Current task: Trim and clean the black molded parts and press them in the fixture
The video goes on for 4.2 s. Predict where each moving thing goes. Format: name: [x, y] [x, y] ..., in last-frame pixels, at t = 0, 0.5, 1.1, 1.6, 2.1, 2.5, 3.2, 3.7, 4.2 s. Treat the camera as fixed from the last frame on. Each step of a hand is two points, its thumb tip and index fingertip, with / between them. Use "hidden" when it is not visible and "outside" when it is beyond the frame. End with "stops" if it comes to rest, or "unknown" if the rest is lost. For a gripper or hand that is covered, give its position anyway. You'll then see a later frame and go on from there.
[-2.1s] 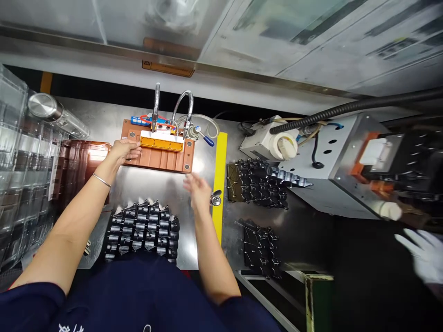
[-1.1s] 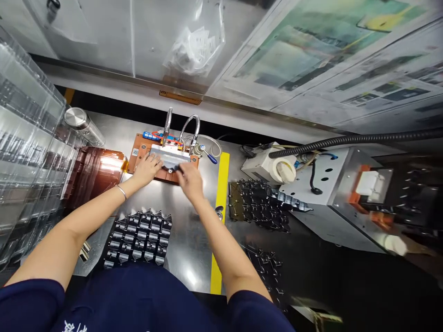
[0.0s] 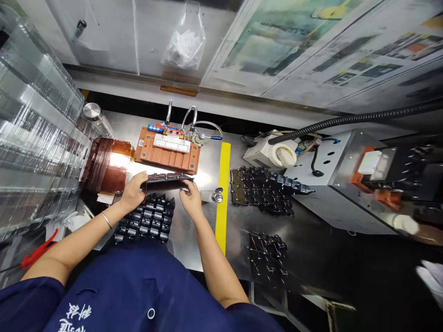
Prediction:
long black molded part: [167, 183] [112, 199] outside outside stops
amber film strip: hidden hidden hidden hidden [121, 170] [109, 177] [111, 198] [129, 190] [169, 187]
blue-handled valve lever: [216, 138] [216, 138] [216, 138] [213, 143] [212, 147] stops
left hand: [144, 187]/[147, 177] [81, 211]/[83, 203] outside [100, 163]/[83, 137] [122, 186]/[126, 180] [111, 183]/[112, 182] [124, 195]/[130, 195] [111, 190]/[113, 194] [106, 158]/[107, 151]
right hand: [184, 190]/[181, 181] [138, 237]/[132, 221] [200, 146]/[201, 145] [209, 142]/[210, 146] [137, 168]/[140, 170] [135, 172]/[139, 173] [124, 194]/[120, 198] [155, 181]/[159, 182] [188, 185]/[186, 185]

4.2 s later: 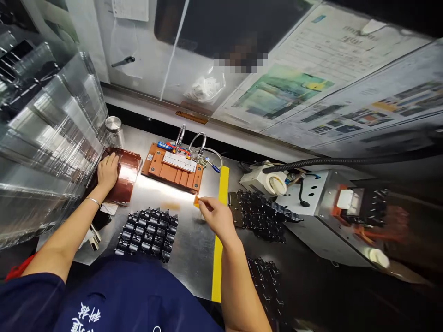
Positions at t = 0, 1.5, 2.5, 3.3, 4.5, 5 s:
long black molded part: [170, 237] [170, 237] [170, 237] [183, 213] [181, 167] [175, 186]
amber film strip: [186, 203] [186, 161] [186, 161] [184, 162] hidden hidden
left hand: [117, 166]/[118, 160] [168, 160]/[164, 160] [167, 160]/[165, 160] [166, 171]/[167, 171] [170, 163]/[169, 158] [167, 195]/[159, 182]
right hand: [199, 203]/[195, 203] [197, 174]/[198, 176] [195, 173]/[197, 175] [184, 220]/[186, 212] [215, 164]/[214, 161] [191, 203]/[204, 189]

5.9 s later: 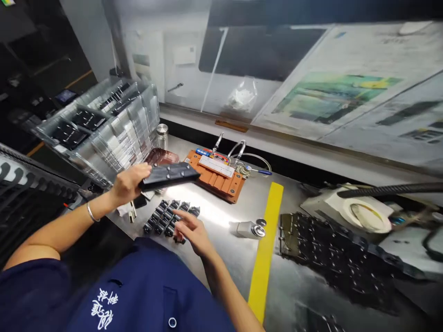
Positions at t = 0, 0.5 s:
long black molded part: [168, 175] [91, 93]
left hand: [145, 182]/[151, 175] [83, 102]/[88, 94]
right hand: [172, 223]/[167, 212] [157, 199]/[158, 197]

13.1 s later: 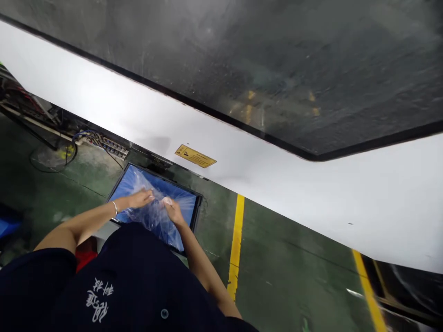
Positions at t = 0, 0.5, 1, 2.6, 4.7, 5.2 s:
clear plastic liner bag: [155, 208] [159, 214] [152, 214] [153, 202] [170, 211] [193, 259]
left hand: [153, 202]/[153, 203] [172, 201]/[169, 203] [174, 197]/[175, 195] [158, 185]/[156, 183] unknown
right hand: [167, 200]/[162, 204] [170, 197]/[165, 191] [154, 198]/[152, 201] [151, 213]/[153, 216] [152, 208]/[154, 214] outside

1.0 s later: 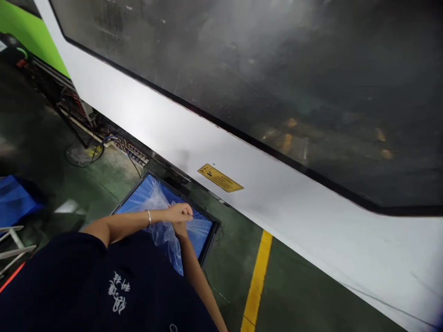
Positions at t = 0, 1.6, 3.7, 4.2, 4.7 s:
clear plastic liner bag: [165, 226] [167, 214] [183, 228] [201, 289] hidden
left hand: [190, 214]/[191, 212] [173, 198]/[172, 196] unknown
right hand: [169, 210]/[166, 213] [162, 225]/[163, 228] [164, 219]/[165, 226] outside outside

